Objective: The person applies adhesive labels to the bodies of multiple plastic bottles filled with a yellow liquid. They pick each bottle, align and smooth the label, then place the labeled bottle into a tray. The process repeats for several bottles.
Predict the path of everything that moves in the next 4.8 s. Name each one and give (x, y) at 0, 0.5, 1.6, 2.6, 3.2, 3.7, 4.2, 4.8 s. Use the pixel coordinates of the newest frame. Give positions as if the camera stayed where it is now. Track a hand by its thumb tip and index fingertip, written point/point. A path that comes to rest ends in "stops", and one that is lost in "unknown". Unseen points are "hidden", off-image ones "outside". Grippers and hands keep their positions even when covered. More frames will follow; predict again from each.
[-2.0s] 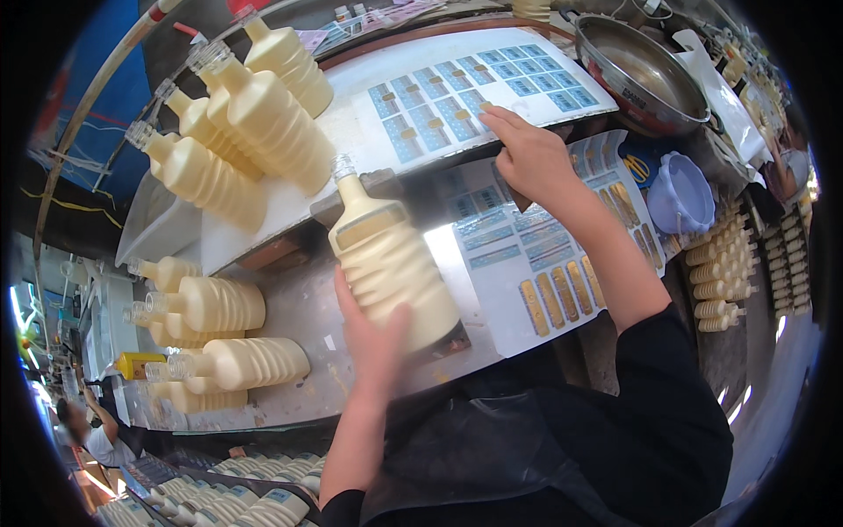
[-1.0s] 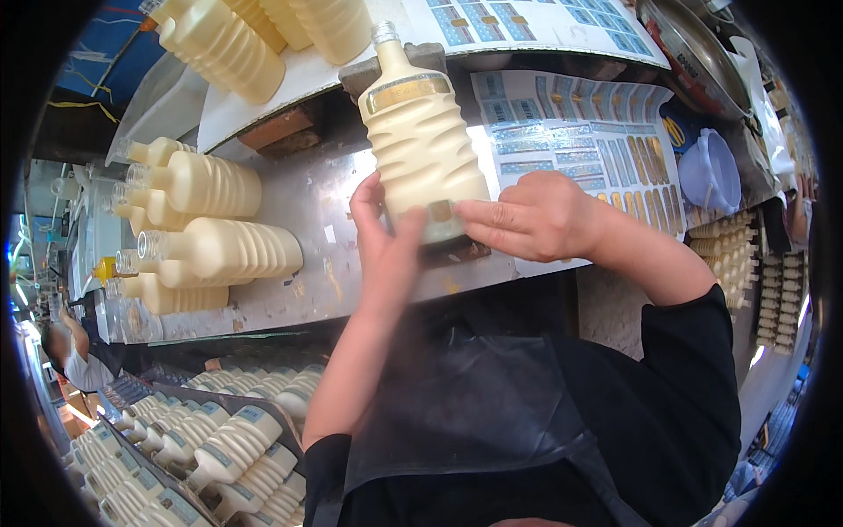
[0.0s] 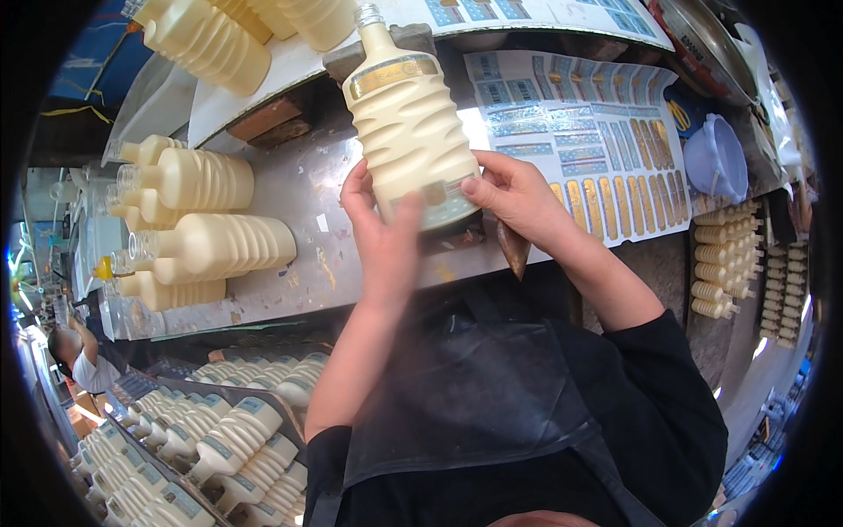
flat brown scraper: (512, 248) (510, 247) (471, 179) (502, 183) (501, 238) (472, 200) (475, 192) (478, 182)
blue label with gold emblem: (435, 199) (434, 200) (432, 201) (433, 198) (432, 199) (423, 202) (449, 191) (439, 198)
left hand: (414, 186)/(366, 159) (409, 191)/(367, 160) (410, 200)/(356, 161) (372, 197)/(367, 166) (386, 196)/(364, 169) (426, 219)/(372, 178) (442, 215)/(388, 174) (434, 218)/(382, 176)
right hand: (458, 185)/(454, 165) (462, 181)/(454, 160) (484, 169)/(474, 146) (502, 171)/(492, 147) (465, 175)/(452, 159) (487, 184)/(476, 165) (473, 249)/(450, 235) (477, 192)/(481, 170)

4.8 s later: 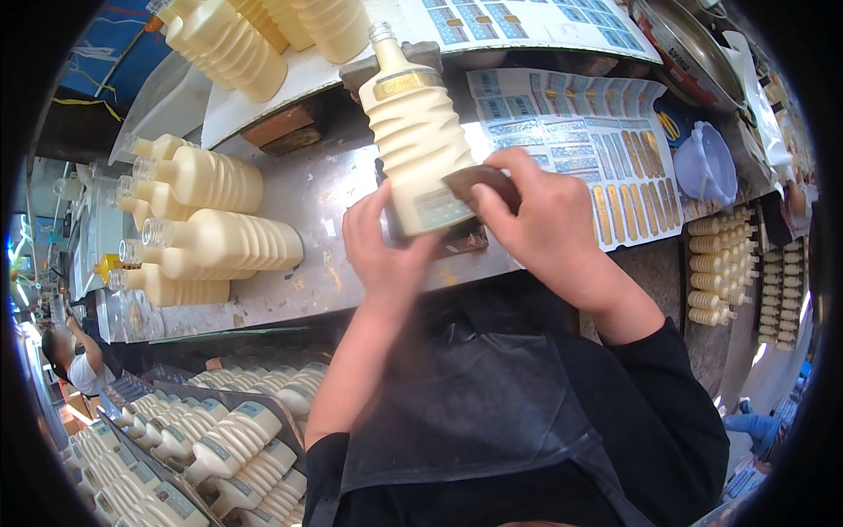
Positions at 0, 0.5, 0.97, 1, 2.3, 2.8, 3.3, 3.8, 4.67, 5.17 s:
cream ribbed bottle: (419, 145) (412, 143) (413, 149) (414, 148) (417, 137) (417, 139) (415, 150) (417, 154) (292, 269) hidden
flat brown scraper: (479, 186) (467, 225) (497, 194) (497, 194) hidden (465, 217) (492, 192) (460, 106) (515, 152) (399, 96)
blue label with gold emblem: (443, 203) (431, 208) (435, 206) (436, 206) (447, 192) (432, 212) (436, 208) (448, 216) (322, 401) outside
left hand: (438, 223)/(390, 182) (422, 208)/(373, 176) (382, 203)/(373, 175) (384, 202)/(372, 175) (353, 205)/(385, 178) (412, 197)/(380, 187) (349, 163)/(352, 147) (347, 80)/(375, 77) (246, 128)/(216, 139) unknown
right hand: (478, 195)/(482, 175) (484, 202)/(488, 183) (504, 181)/(504, 164) (501, 181)/(501, 163) (412, 265)/(392, 248) (476, 203)/(485, 179) (497, 180)/(503, 160) (462, 87)/(458, 72) (522, 135)/(512, 97) (409, 58)/(384, 36)

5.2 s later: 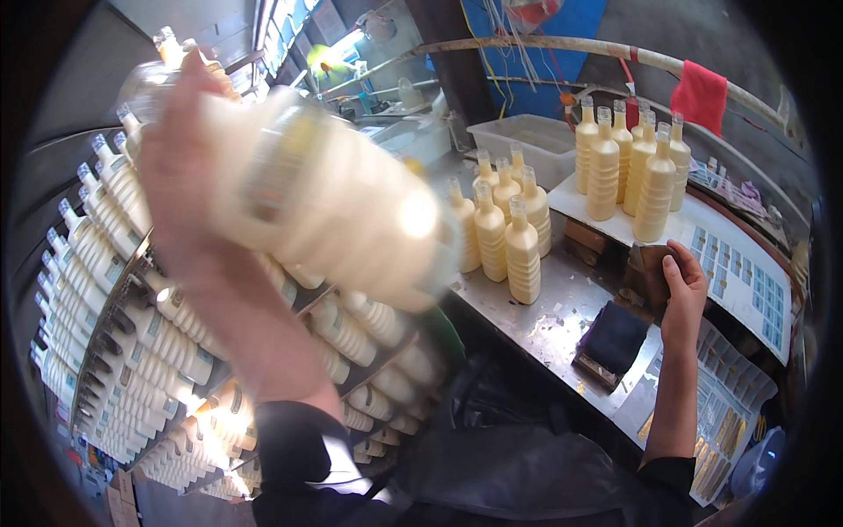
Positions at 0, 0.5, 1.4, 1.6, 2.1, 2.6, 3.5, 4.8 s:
cream ribbed bottle: (329, 198) (99, 157) (157, 149) (167, 147) (142, 157) hidden hidden hidden
cream ribbed bottle: (523, 257) (523, 257) (523, 257) (523, 257) (523, 257) (523, 257) (634, 313) (632, 309)
flat brown scraper: (652, 271) (645, 251) (633, 282) (641, 283) (639, 297) (640, 297) (644, 365) hidden
blue label with gold emblem: (448, 257) (154, 174) (193, 165) (204, 164) hidden hidden hidden hidden
right hand: (668, 258)/(667, 240) (652, 236)/(651, 224) (638, 268)/(638, 258) (645, 269)/(644, 258) (645, 282)/(646, 270) (652, 282)/(642, 273) (634, 316)/(647, 307) (630, 453)/(638, 441)

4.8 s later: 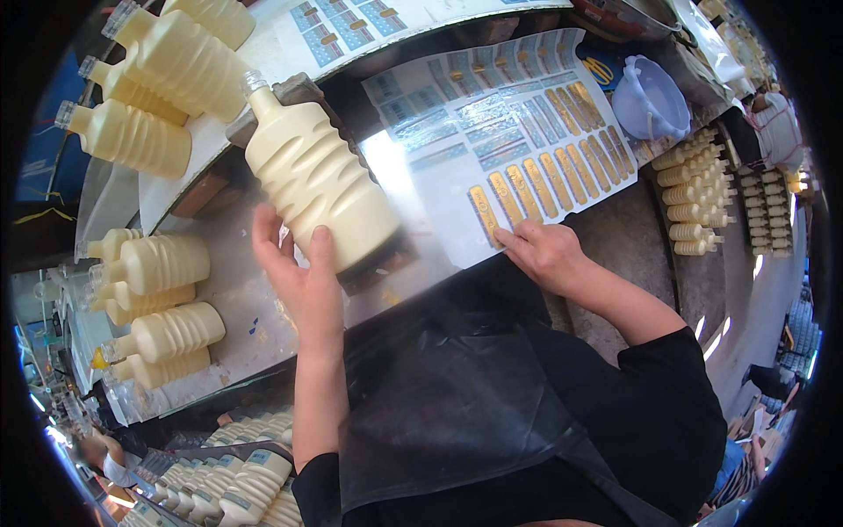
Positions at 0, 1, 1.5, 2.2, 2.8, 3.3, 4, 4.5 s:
flat brown scraper: hidden (435, 227) (379, 175) (374, 178) (373, 179) (383, 161) (380, 168) (384, 148)
gold strip label: (485, 216) (326, 167) (286, 149) (290, 145) (290, 144) (292, 142) (296, 142) (299, 140)
left hand: (318, 228)/(264, 206) (309, 178)/(300, 180) (270, 164)/(265, 169) (281, 141)/(260, 141) (282, 141)/(259, 142) (272, 140)/(253, 140) (282, 140)/(264, 139) (269, 148)/(256, 140)
right hand: (512, 247)/(503, 235) (365, 179)/(348, 152) (319, 125)/(333, 133) (318, 125)/(332, 133) (317, 126)/(333, 133) (315, 108)/(315, 111) (311, 122)/(321, 118) (319, 106)/(322, 113)

